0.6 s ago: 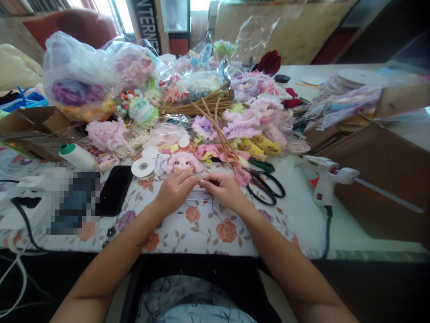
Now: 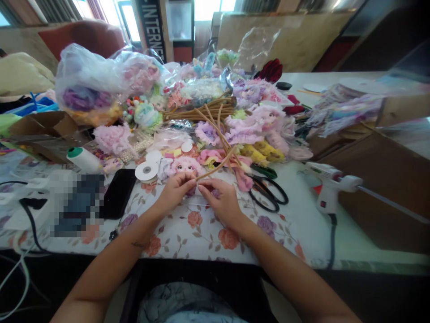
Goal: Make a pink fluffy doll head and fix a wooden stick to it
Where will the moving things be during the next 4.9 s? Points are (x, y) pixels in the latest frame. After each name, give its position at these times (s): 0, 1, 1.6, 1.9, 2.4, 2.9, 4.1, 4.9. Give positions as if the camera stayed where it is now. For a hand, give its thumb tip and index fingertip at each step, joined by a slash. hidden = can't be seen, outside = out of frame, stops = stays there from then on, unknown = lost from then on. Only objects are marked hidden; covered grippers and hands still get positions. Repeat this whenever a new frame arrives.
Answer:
tan pipe cleaner stick: (216, 170) (225, 181) (218, 207) (226, 190) (223, 176) (212, 197) stops
left hand: (198, 180)/(195, 183) (199, 181)/(196, 185) (199, 183)/(198, 186) (203, 189)/(203, 191) (201, 183)/(197, 186) (199, 180)/(195, 184) (196, 182)/(197, 183) (195, 182)/(196, 183)
right hand: (201, 186)/(198, 187) (201, 183)/(202, 186) (201, 191)/(196, 196) (203, 185)/(202, 189) (201, 182)/(205, 187) (199, 188)/(195, 193) stops

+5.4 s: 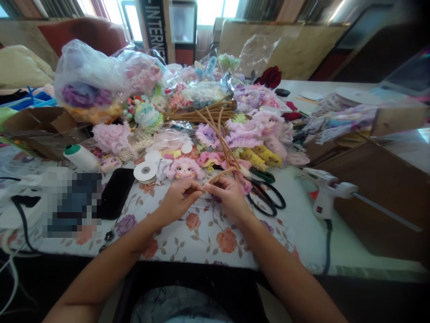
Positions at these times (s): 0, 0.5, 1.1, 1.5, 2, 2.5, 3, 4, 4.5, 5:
tan pipe cleaner stick: (220, 174) (214, 198) (212, 191) (211, 200) (204, 188) (203, 187) (199, 190) (197, 196) (200, 194) (205, 197)
white hot glue gun: (327, 190) (327, 190) (327, 190) (327, 190) (327, 190) (278, 196) (229, 201) (226, 201) (225, 202) (318, 195)
left hand: (201, 191)/(201, 192) (196, 183)/(197, 187) (197, 185)/(199, 186) (194, 183)/(197, 183) (187, 177)/(189, 176) (187, 176)/(190, 176) (187, 176)/(189, 175) (189, 178)/(191, 176) (188, 178)/(191, 175) (191, 182)/(194, 180)
right hand: (204, 184)/(208, 186) (201, 190)/(199, 193) (202, 188)/(199, 190) (202, 190)/(197, 189) (309, 194)/(313, 196) unknown

